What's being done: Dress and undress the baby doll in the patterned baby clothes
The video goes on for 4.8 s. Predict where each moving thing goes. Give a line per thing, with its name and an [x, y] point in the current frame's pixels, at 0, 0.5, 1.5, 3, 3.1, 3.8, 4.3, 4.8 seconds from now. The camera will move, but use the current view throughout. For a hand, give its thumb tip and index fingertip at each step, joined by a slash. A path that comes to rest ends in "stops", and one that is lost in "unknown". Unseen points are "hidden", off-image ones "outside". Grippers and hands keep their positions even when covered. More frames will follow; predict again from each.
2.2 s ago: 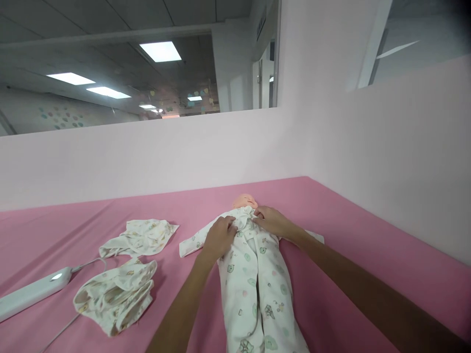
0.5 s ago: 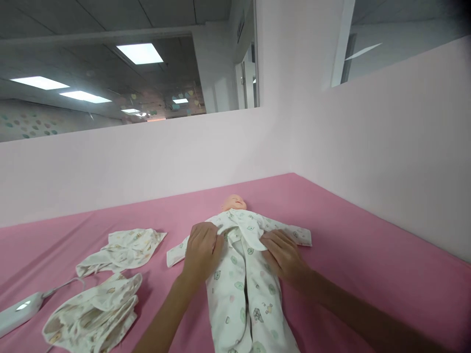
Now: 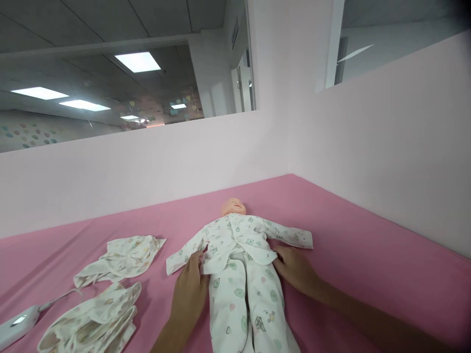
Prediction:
left hand: [201, 273]/[205, 261] [200, 280]/[207, 276] [233, 271]/[238, 268] [231, 227]/[230, 218] [230, 222]/[229, 213] [222, 218]/[225, 220] [221, 223]/[223, 226] [232, 223]/[236, 224]
right hand: [273, 255]/[279, 266] [279, 263]/[284, 272] [252, 270]/[263, 277] [242, 213]/[243, 218] [242, 213]/[243, 219] [244, 212]/[246, 216] [242, 225]/[241, 229] [238, 218]/[244, 222]

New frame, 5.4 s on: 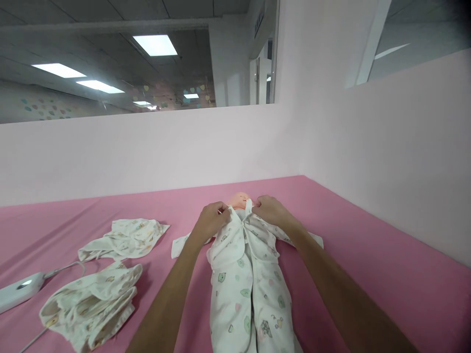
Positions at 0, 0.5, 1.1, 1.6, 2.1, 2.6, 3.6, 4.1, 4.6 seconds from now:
white baby shirt with green print: [244, 235] [240, 234] [244, 233] [237, 223] [258, 228] [273, 231] [273, 236] [277, 232] [283, 231]
left hand: [231, 212]/[231, 219] [230, 220]/[226, 224] [238, 232]/[230, 235] [205, 220]/[201, 223] [203, 225]/[199, 221] [195, 233]/[195, 234] [183, 241]/[186, 245] [197, 243]/[196, 246] unknown
right hand: [256, 213]/[263, 211] [254, 231]/[256, 225] [251, 224]/[259, 217] [260, 215]/[266, 216] [295, 219]/[297, 223] [214, 237]/[206, 229] [197, 241]/[198, 236] [192, 234]/[192, 226] [265, 210]/[263, 213]

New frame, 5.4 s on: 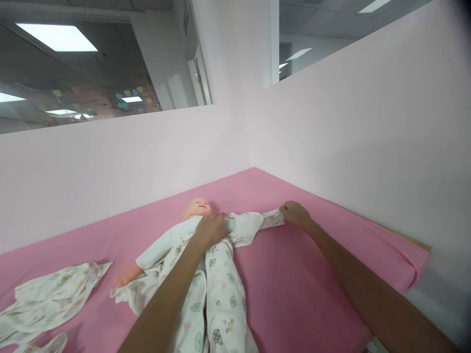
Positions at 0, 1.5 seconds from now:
white baby shirt with green print: [247, 227] [256, 236]
left hand: [226, 230]/[226, 222] [244, 232]/[240, 226]
right hand: [283, 209]/[284, 216] [263, 223]/[266, 226]

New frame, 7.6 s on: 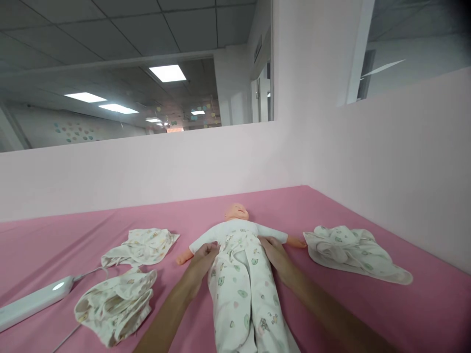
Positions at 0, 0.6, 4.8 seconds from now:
white baby pants with green print: [247, 294] [249, 308] hidden
left hand: [222, 245]/[221, 253] [232, 302]/[224, 288] [278, 183]/[287, 175]

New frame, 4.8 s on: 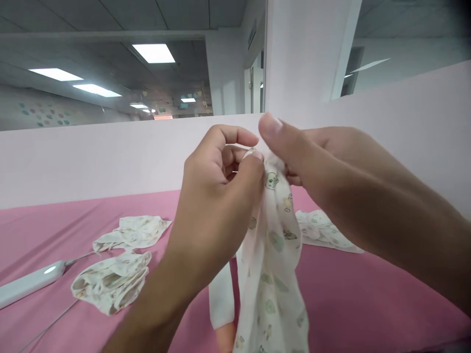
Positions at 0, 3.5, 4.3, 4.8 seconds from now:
white baby pants with green print: [271, 265] [305, 197] stops
cream baby shirt with yellow print: [136, 232] [138, 231] [200, 218] [210, 269]
left hand: [257, 159]/[264, 153] [160, 235]/[156, 229] [161, 187]/[160, 189] unknown
right hand: [249, 160]/[290, 193] [313, 213]/[321, 211] [222, 241]/[227, 211] [270, 188]/[273, 199]

